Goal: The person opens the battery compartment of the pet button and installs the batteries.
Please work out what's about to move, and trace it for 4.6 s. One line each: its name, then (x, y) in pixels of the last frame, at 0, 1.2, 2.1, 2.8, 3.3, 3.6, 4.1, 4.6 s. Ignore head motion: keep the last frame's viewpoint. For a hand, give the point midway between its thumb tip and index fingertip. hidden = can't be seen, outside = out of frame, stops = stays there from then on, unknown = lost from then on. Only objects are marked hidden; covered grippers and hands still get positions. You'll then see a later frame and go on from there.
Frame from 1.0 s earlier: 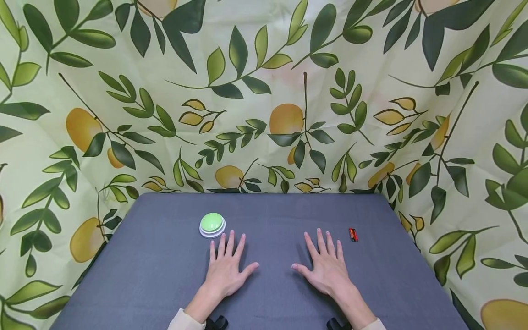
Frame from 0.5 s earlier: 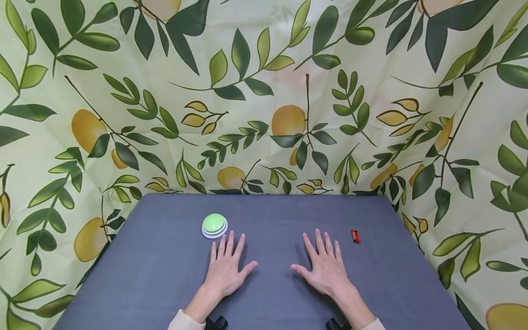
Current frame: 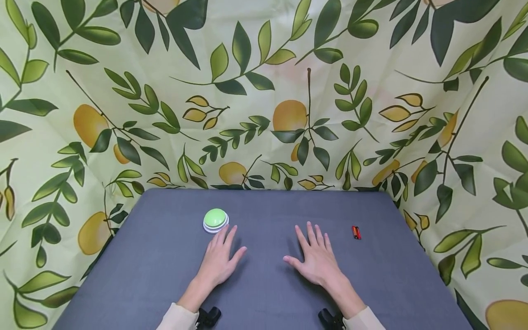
green and white pet button: (215, 220) (215, 220) (216, 220) (216, 221) (216, 221) (218, 223) (224, 229) (229, 234)
left hand: (242, 240) (212, 223) (212, 220) (214, 221) (215, 223) (217, 225) (222, 231) (228, 235)

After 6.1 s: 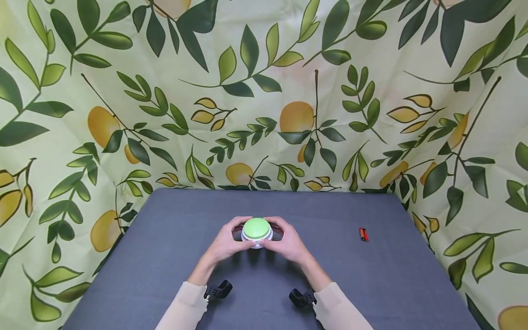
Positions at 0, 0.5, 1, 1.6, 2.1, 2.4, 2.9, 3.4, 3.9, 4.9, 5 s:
green and white pet button: (257, 231) (270, 230) (284, 232) (288, 232) (288, 230) (288, 229) (290, 224) (289, 225) (289, 225) (296, 231) (295, 231)
left hand: (256, 232) (270, 232) (283, 233) (287, 233) (285, 230) (285, 228) (286, 226) (284, 225) (283, 224) (295, 235) (295, 235)
right hand: (264, 233) (277, 233) (292, 233) (296, 233) (295, 234) (296, 234) (301, 228) stops

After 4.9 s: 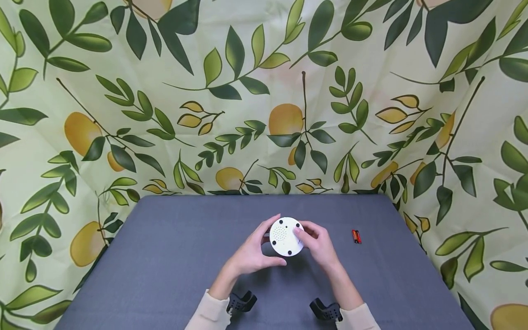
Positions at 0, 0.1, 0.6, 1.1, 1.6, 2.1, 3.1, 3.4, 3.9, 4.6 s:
white battery cover: (295, 236) (295, 236) (289, 237) (286, 231) stops

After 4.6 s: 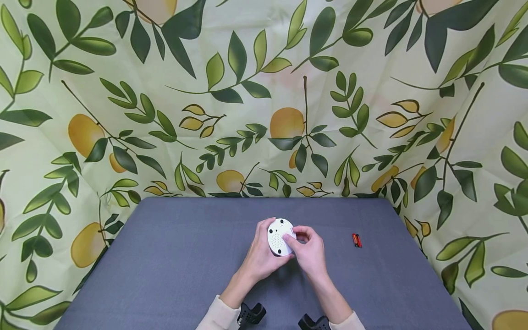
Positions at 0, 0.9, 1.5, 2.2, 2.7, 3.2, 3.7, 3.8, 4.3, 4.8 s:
white battery cover: (289, 233) (288, 232) (294, 228) (299, 226) (303, 222) (302, 220) (306, 226) (307, 228) (307, 234) (306, 234)
right hand: (291, 235) (293, 233) (298, 230) (303, 226) (307, 222) (306, 219) (309, 225) (310, 227) (310, 232) (309, 234)

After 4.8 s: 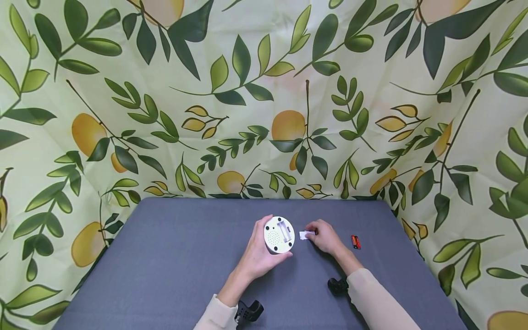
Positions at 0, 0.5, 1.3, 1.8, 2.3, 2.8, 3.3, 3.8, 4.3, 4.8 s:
red and black battery: (357, 242) (357, 242) (357, 242) (357, 242) (357, 242) (357, 242) (358, 239) (358, 238) (353, 236) (344, 238)
right hand: (309, 235) (318, 232) (346, 235) (359, 239) (360, 244) (361, 244) (361, 243) (360, 242) (356, 239) (346, 238)

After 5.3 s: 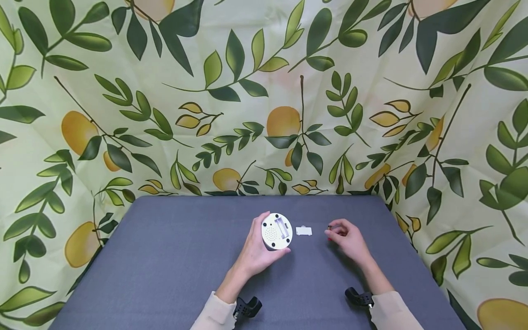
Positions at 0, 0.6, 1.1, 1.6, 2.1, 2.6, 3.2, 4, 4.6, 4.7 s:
red and black battery: (329, 232) (320, 230) (312, 225) (303, 223) (292, 224) (287, 226) (284, 230) stops
right hand: (332, 232) (322, 228) (314, 223) (305, 221) (295, 222) (287, 225) (283, 230) (285, 224) stops

